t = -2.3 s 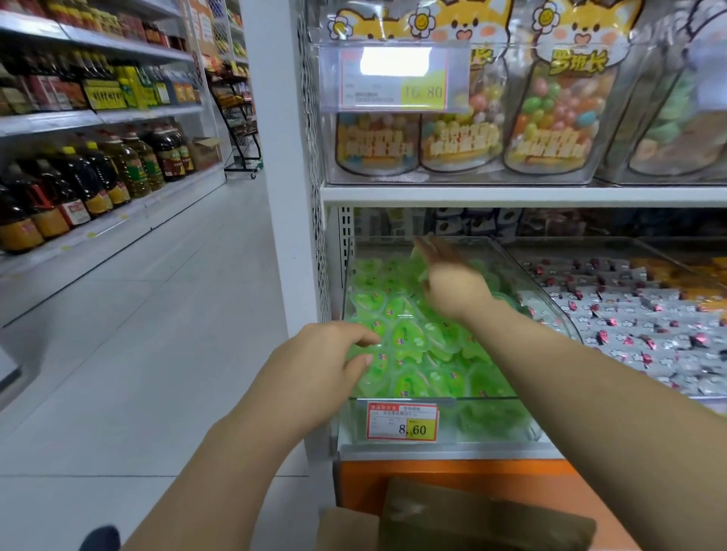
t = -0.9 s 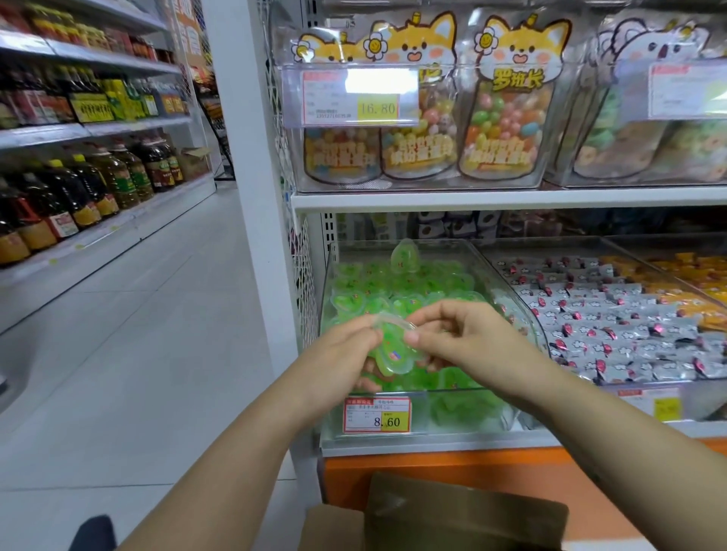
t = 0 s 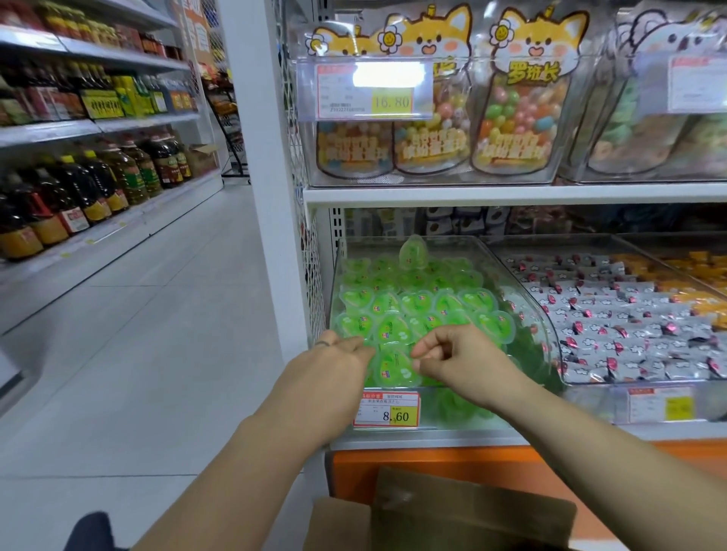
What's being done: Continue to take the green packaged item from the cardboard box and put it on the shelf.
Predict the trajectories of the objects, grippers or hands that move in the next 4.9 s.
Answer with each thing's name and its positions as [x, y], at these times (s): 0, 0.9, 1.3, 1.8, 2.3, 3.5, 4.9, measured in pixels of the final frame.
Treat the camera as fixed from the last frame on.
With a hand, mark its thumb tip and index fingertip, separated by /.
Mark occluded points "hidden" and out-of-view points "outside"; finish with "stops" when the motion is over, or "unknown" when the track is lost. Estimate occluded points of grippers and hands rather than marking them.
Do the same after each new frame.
green jelly cup: [413, 252] [413, 253] [409, 253] [434, 318] [441, 294] [434, 363] [429, 350]
left hand: [353, 360]/[377, 334] [372, 315]/[389, 301] [360, 304]/[379, 291] [402, 315]/[411, 290] [421, 297]/[418, 295] [423, 395]/[416, 337] outside/[433, 541]
right hand: [409, 360]/[412, 357] [402, 268]/[422, 231] [421, 251]/[420, 254] [442, 302]/[453, 304] [451, 301]/[464, 280] [434, 361]/[428, 339] outside

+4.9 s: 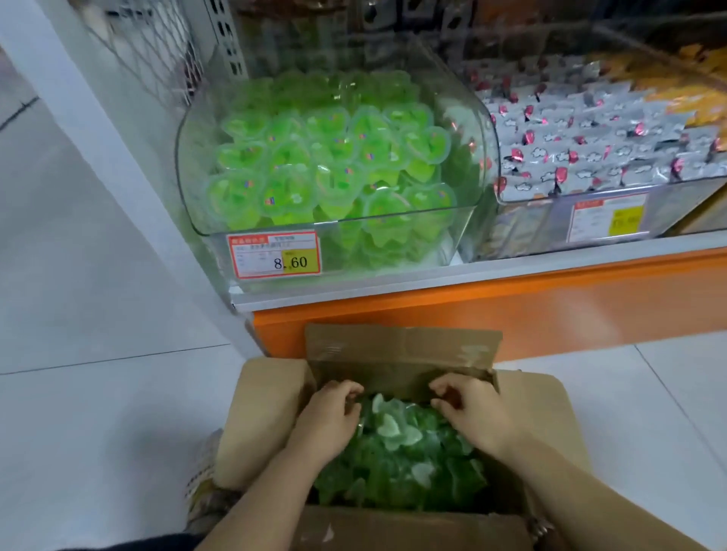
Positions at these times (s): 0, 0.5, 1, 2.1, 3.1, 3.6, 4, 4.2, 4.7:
bunch of green jelly cups: hidden [411, 417] [417, 428] [431, 462] [430, 448] [442, 433] [466, 397] [492, 361] [378, 5]
left hand: [360, 398]/[368, 382] [420, 441]/[396, 392] [411, 445]/[408, 415] [436, 460]/[438, 435] [426, 442]/[422, 436] [427, 438]/[417, 428] [420, 408]/[403, 404] [394, 379]/[380, 389] [317, 108]/[297, 88]
right hand: [431, 398]/[426, 382] [431, 440]/[437, 407] [440, 454]/[446, 417] [428, 512]/[429, 480] [435, 483]/[435, 481] [459, 436]/[464, 441] [486, 391]/[499, 400] [522, 332]/[551, 356] [434, 76]/[450, 69]

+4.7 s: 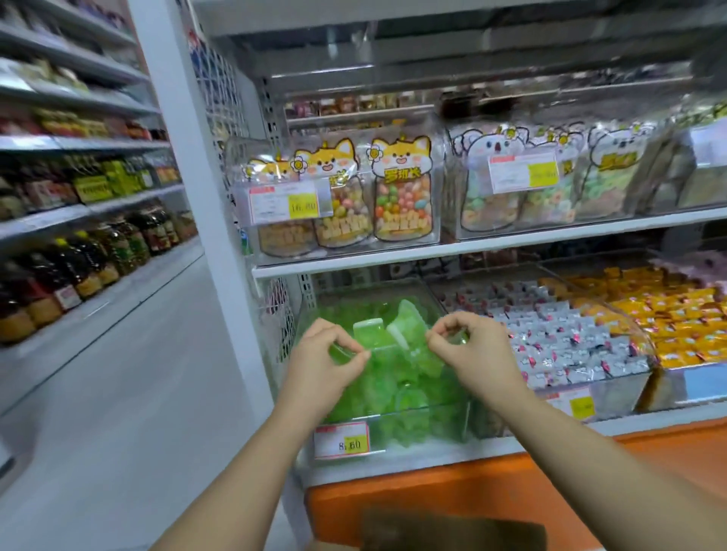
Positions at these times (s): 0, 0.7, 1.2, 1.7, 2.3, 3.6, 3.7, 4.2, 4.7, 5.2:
bunch of green jelly cups: [395, 337] [374, 312] [367, 321] stops
green jelly cup: hidden hidden hidden [412, 374] [412, 362] [405, 386] [405, 389] [406, 390] [413, 391] [413, 391]
green jelly cup: hidden hidden hidden hidden hidden hidden hidden hidden [343, 343] [385, 325]
left hand: [368, 355]/[360, 355] [361, 323]/[356, 318] [374, 337]/[366, 311] [412, 373]/[421, 363] [403, 356]/[407, 341] [389, 368]/[389, 365] [386, 379]/[391, 355] [392, 395]/[392, 364] [362, 355]/[355, 331] [390, 331]/[375, 298]
right hand: [427, 337]/[432, 342] [393, 307]/[395, 300] [406, 316]/[412, 308] [390, 390]/[387, 338] [429, 378]/[425, 354] [412, 401]/[406, 392] [416, 411]/[408, 397] [415, 397]/[408, 394] [443, 376]/[434, 363] [474, 350]/[463, 340]

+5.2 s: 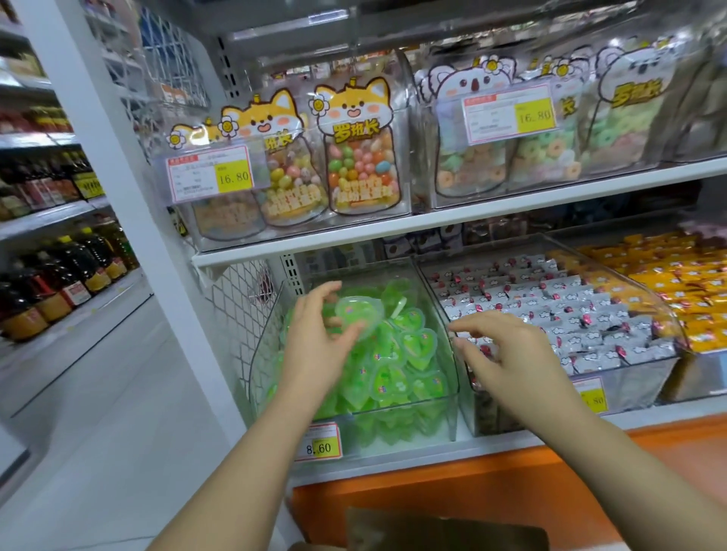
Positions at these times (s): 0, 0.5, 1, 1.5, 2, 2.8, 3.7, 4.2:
green jelly cup: [359, 312] [431, 367] [421, 375] [422, 377] [428, 377] stops
green jelly cup: hidden hidden hidden hidden [379, 307] [381, 316] [394, 260] [398, 271]
left hand: [361, 320]/[344, 282] [426, 346]/[427, 341] [408, 356]/[416, 347] [403, 388]/[417, 356] [328, 345]/[337, 323] [372, 323]/[368, 305] [387, 262]/[382, 258] [387, 266]/[385, 256]
right hand: [457, 338]/[445, 328] [443, 376]/[430, 351] [434, 429]/[430, 396] [443, 412]/[427, 394] [377, 322]/[375, 284] [386, 338]/[384, 303] [423, 308]/[422, 288] [422, 306]/[420, 291]

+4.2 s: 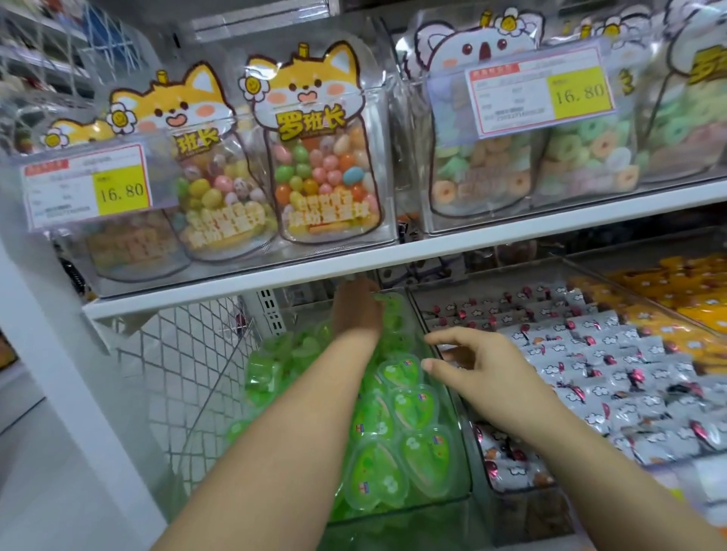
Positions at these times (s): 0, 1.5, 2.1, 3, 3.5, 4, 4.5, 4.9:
green jelly cup: hidden hidden hidden hidden [301, 350] [324, 340] [357, 350] [323, 352]
left hand: [376, 300]/[375, 286] [347, 331]/[342, 301] [350, 335]/[349, 319] [358, 317]/[353, 296] [314, 363]/[303, 331] [336, 347]/[316, 316] [359, 384]/[347, 342] [330, 355]/[315, 342]
right hand: [418, 360]/[416, 338] [419, 356]/[417, 338] [420, 355]/[417, 338] [420, 354]/[417, 338] [391, 369]/[386, 346] [368, 352]/[374, 318] [353, 365]/[360, 328] [351, 375]/[349, 319]

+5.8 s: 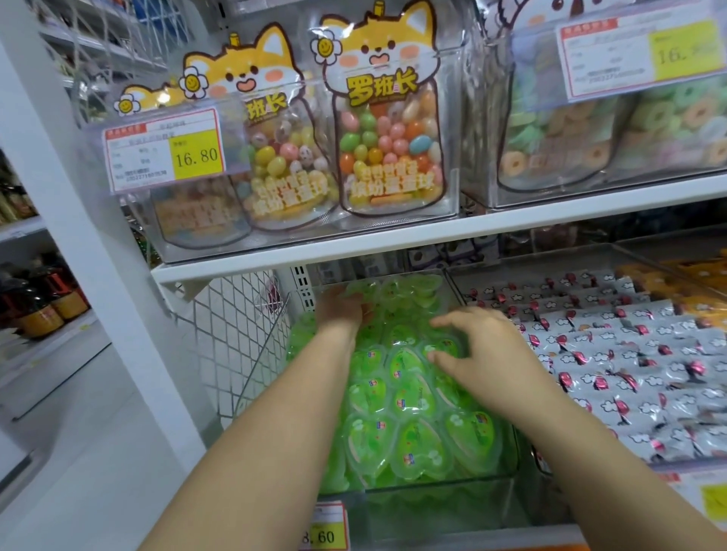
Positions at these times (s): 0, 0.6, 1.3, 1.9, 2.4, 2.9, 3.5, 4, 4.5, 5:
green jelly cup: hidden hidden [364, 348] [361, 394] [326, 309] [337, 301] [338, 297] [332, 299] hidden hidden
left hand: [357, 300]/[346, 285] [315, 294]/[326, 270] [382, 374]/[376, 304] [344, 377]/[360, 383] [315, 317]/[315, 303] [334, 308]/[327, 298] [330, 308]/[326, 297] [324, 310]/[322, 289] outside outside
right hand: [423, 347]/[423, 310] [427, 349]/[425, 322] [384, 349]/[387, 306] [365, 411]/[355, 369] [410, 334]/[404, 315] [415, 333]/[409, 319] [411, 338]/[407, 325] [424, 347]/[415, 335] outside outside

